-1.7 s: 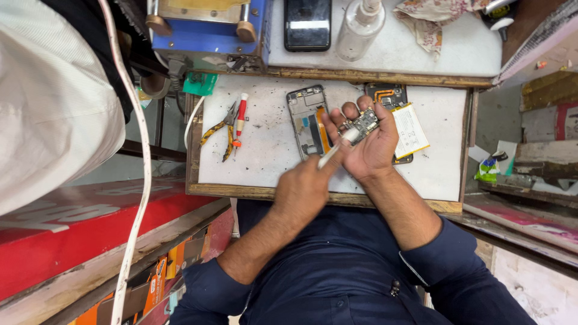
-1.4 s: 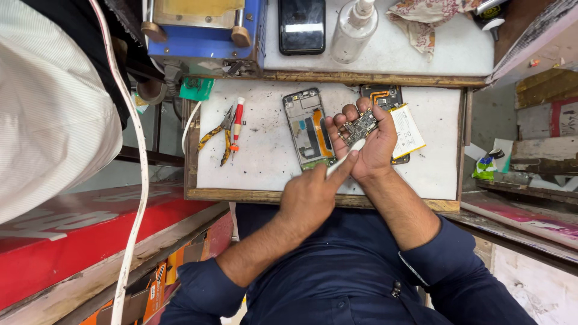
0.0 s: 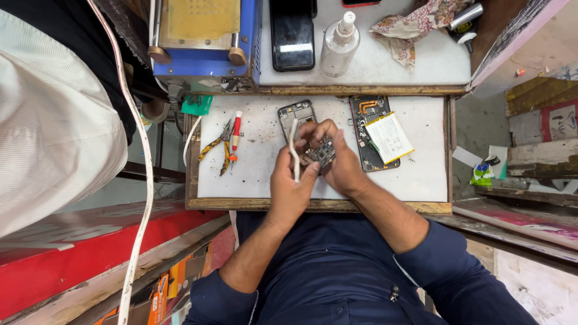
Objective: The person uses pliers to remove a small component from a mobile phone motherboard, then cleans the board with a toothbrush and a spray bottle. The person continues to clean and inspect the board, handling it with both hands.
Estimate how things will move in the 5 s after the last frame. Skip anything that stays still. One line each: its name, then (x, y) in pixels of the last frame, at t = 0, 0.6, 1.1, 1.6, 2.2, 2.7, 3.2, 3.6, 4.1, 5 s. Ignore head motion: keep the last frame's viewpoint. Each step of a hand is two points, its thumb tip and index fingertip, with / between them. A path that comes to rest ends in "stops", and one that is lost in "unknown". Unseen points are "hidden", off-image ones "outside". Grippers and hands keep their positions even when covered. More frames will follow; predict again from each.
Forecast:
phone motherboard: (321, 152) (286, 148) (294, 148) (287, 150) (291, 150) (305, 151) (308, 152) (310, 157) (308, 162) (312, 162)
white toothbrush: (294, 152) (250, 155) (252, 157) (250, 154) (252, 158) (262, 154) (257, 130) stops
clear spray bottle: (339, 48) (339, 48) (372, 12) outside hidden hidden hidden hidden hidden hidden
phone frame with orange ribbon and green board: (297, 122) (297, 122) (297, 122) (297, 122) (312, 152) (317, 158) stops
floral cloth rag: (411, 27) (411, 27) (418, 14) outside stops
left hand: (318, 163)/(305, 140) (281, 160)/(273, 147) (287, 160)/(279, 146) (283, 161)/(275, 144) (285, 161)/(277, 147) (284, 162)/(272, 142) (279, 164)/(276, 143) (302, 173)/(290, 145) (297, 170)/(301, 177) (294, 174)/(301, 177)
right hand: (343, 127)/(318, 139) (328, 72)/(368, 9) unknown

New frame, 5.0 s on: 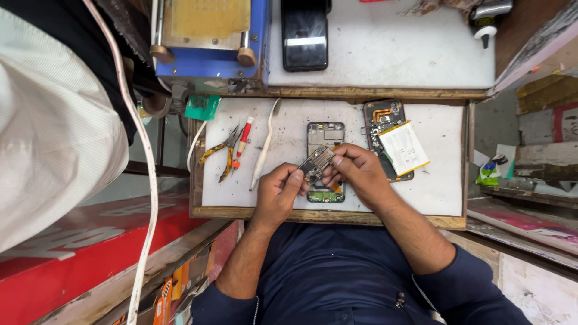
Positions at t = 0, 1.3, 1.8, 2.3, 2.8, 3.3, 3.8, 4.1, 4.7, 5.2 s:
phone motherboard: (317, 162) (345, 151) (342, 156) (332, 149) (330, 152) (332, 154) (330, 155) (332, 156) (333, 149) (331, 154)
left hand: (299, 173)/(305, 177) (255, 150)/(240, 144) (242, 89)/(232, 81) (297, 158)/(293, 157) (311, 164)/(311, 160) (316, 158)/(316, 152) (316, 161)/(315, 157) (319, 162)/(317, 159) (319, 163)/(317, 148) (318, 157)/(316, 153)
right hand: (338, 159)/(330, 160) (336, 158)/(338, 149) (332, 163)/(342, 142) (330, 160)/(333, 141) (335, 160)/(331, 153) (332, 162)/(330, 151) (331, 163)/(329, 156) (333, 163)/(330, 157) (338, 150)/(336, 138) (335, 160)/(336, 140)

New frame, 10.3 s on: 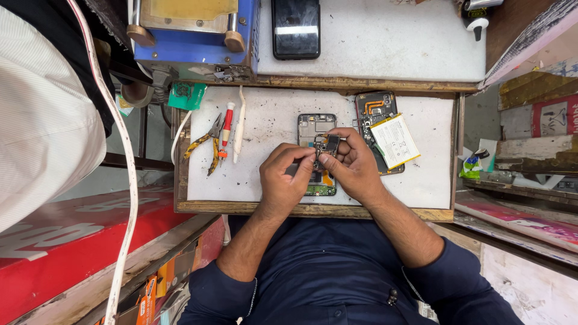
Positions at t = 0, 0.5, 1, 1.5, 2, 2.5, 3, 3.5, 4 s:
right hand: (324, 157)/(329, 135) (323, 158)/(327, 137) (324, 158)/(328, 138) (323, 157)/(325, 127) (323, 155)/(327, 121) (323, 154)/(327, 121) (323, 155)/(328, 129) stops

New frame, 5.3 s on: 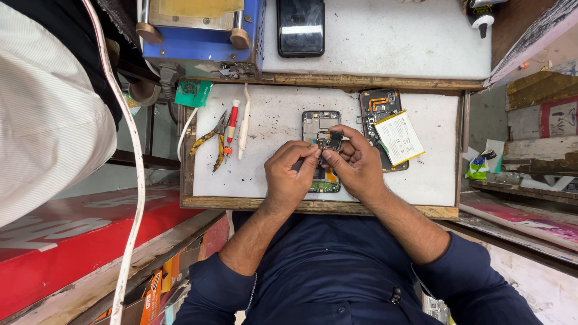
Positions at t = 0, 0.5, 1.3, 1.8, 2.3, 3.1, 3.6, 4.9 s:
phone motherboard: (329, 145) (331, 144) (329, 146) (326, 145) (326, 146) (341, 138) (353, 142) (339, 126)
white toothbrush: (245, 122) (245, 122) (245, 122) (245, 122) (245, 122) (245, 122) (244, 116) (325, 160)
left hand: (317, 151)/(316, 149) (320, 155)/(318, 151) (318, 153)/(316, 151) (312, 152)/(314, 145) (313, 154)/(318, 146) (236, 78)/(227, 81) (250, 134)/(233, 128) (309, 190)/(312, 166)
right hand: (327, 153)/(331, 130) (332, 152)/(333, 126) (329, 153)/(333, 129) (326, 153)/(333, 120) (325, 154)/(333, 121) (345, 138)/(345, 120) (363, 134)/(358, 127) (350, 101)/(340, 102)

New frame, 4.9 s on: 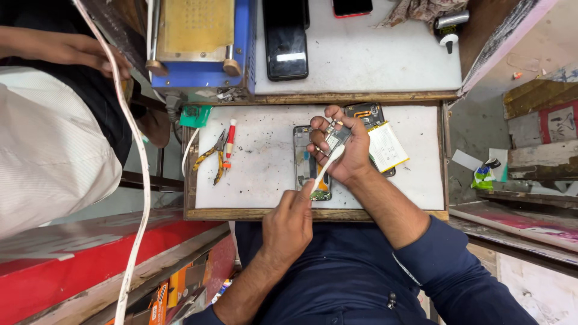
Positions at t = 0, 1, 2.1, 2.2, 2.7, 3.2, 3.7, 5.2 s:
phone motherboard: (334, 141) (330, 150) (337, 149) (344, 145) (349, 141) (331, 142) (341, 145) (332, 146)
white toothbrush: (322, 173) (312, 163) (320, 161) (322, 169) (321, 170) (325, 127) (303, 123) (336, 162)
left hand: (309, 203)/(310, 180) (302, 203)/(308, 170) (307, 195)/(318, 167) (308, 202)/(318, 172) (302, 205)/(314, 177) (328, 159)/(322, 144) (312, 156)/(314, 142) (320, 194)/(329, 160)
right hand: (343, 117)/(334, 119) (359, 113)/(333, 138) (360, 111)/(331, 129) (367, 108)/(339, 122) (370, 103)/(348, 119) (350, 107)/(323, 123) (376, 107)/(347, 132) (369, 111)/(325, 117)

